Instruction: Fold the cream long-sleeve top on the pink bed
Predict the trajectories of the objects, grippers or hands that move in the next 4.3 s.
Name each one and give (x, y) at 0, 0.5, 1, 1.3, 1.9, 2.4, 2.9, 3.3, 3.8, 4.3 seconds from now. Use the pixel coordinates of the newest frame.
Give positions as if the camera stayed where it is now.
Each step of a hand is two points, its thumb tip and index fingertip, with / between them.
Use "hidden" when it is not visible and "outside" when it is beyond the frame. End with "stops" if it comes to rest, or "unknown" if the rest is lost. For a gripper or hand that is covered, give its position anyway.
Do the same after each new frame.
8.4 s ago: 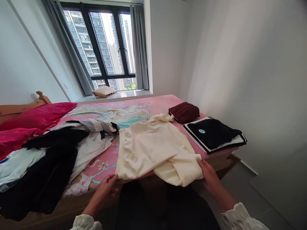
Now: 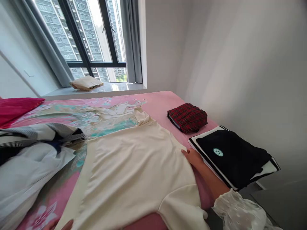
cream long-sleeve top: (137, 167) (138, 171) (138, 179) (139, 179) (139, 179) (139, 178) (137, 176) stops
right hand: (183, 150)/(186, 155) (188, 160)/(189, 166) (194, 184)/(195, 191) (204, 215)/(200, 214) (212, 218)/(211, 209) (132, 211)/(130, 191) (161, 203)/(158, 183) (160, 208)/(154, 188) (121, 221)/(120, 196) (126, 225)/(121, 204)

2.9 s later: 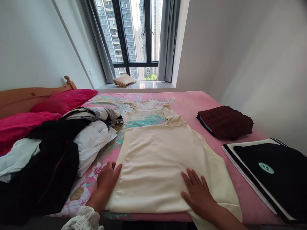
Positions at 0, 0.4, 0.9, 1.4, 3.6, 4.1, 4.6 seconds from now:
cream long-sleeve top: (164, 161) (165, 162) (166, 160) (165, 160) (163, 151) (161, 151) (165, 160)
left hand: (120, 164)/(117, 165) (117, 165)/(114, 173) (134, 184)/(134, 167) (129, 172)/(125, 160) (142, 135)/(139, 130) unknown
right hand: (185, 191)/(183, 174) (185, 194)/(179, 176) (152, 188)/(151, 171) (158, 191)/(153, 176) (183, 139)/(183, 132) (197, 151)/(198, 143) (215, 171)/(216, 162)

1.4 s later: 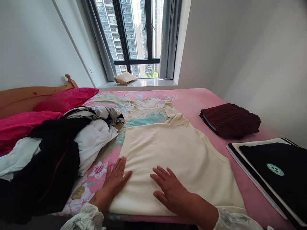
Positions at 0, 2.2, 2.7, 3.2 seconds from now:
cream long-sleeve top: (167, 160) (165, 150) (163, 150) (167, 159)
left hand: (130, 171)/(126, 159) (143, 134)/(140, 129) unknown
right hand: (159, 193)/(154, 177) (186, 138)/(185, 131) (200, 150)/(201, 142) (219, 172)/(220, 162)

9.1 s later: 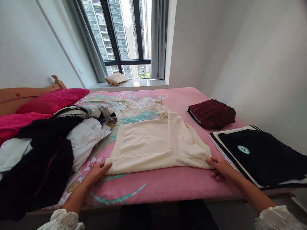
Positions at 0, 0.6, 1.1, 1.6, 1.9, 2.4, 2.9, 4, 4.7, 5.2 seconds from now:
cream long-sleeve top: (156, 142) (156, 143) (159, 139) (160, 135) (161, 134) (162, 136) (158, 140) (158, 137) (164, 133) (164, 132)
left hand: (113, 163)/(112, 167) (118, 162)/(116, 154) (136, 162)/(136, 154) (175, 136)/(172, 139) (175, 129)/(174, 129) (176, 148)/(171, 138) (155, 164)/(153, 153) (139, 161)/(139, 153) (179, 140)/(176, 141) (179, 138)/(177, 138)
right hand: (205, 159)/(207, 162) (204, 159)/(207, 160) (216, 165)/(211, 154) (212, 163)/(208, 154) (214, 160)/(209, 154) (211, 155)/(209, 155) (211, 159)/(210, 160) (211, 162)/(210, 153) (210, 159)/(207, 155) (217, 149)/(213, 143)

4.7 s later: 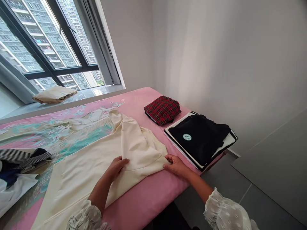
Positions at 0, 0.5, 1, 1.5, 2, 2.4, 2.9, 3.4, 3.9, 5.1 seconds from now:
cream long-sleeve top: (109, 160) (110, 157) (109, 158) (106, 158) (107, 159) (108, 163) (103, 169) (106, 169) (108, 171) (107, 166)
left hand: (131, 158)/(130, 159) (132, 156)/(132, 154) (130, 155)/(131, 154) (128, 143)/(131, 145) (121, 144)/(119, 143) (93, 192)/(98, 184) (104, 192)/(111, 186) (110, 197)/(106, 180) outside/(63, 216) (114, 194)/(117, 181)
right hand: (164, 166)/(162, 161) (168, 151)/(165, 146) (158, 139)/(160, 140) (167, 159)/(164, 153) (165, 160)/(164, 157) (164, 159)/(166, 160) (151, 167)/(149, 166) (130, 196)/(126, 181) (134, 198)/(124, 187) (145, 191)/(139, 177)

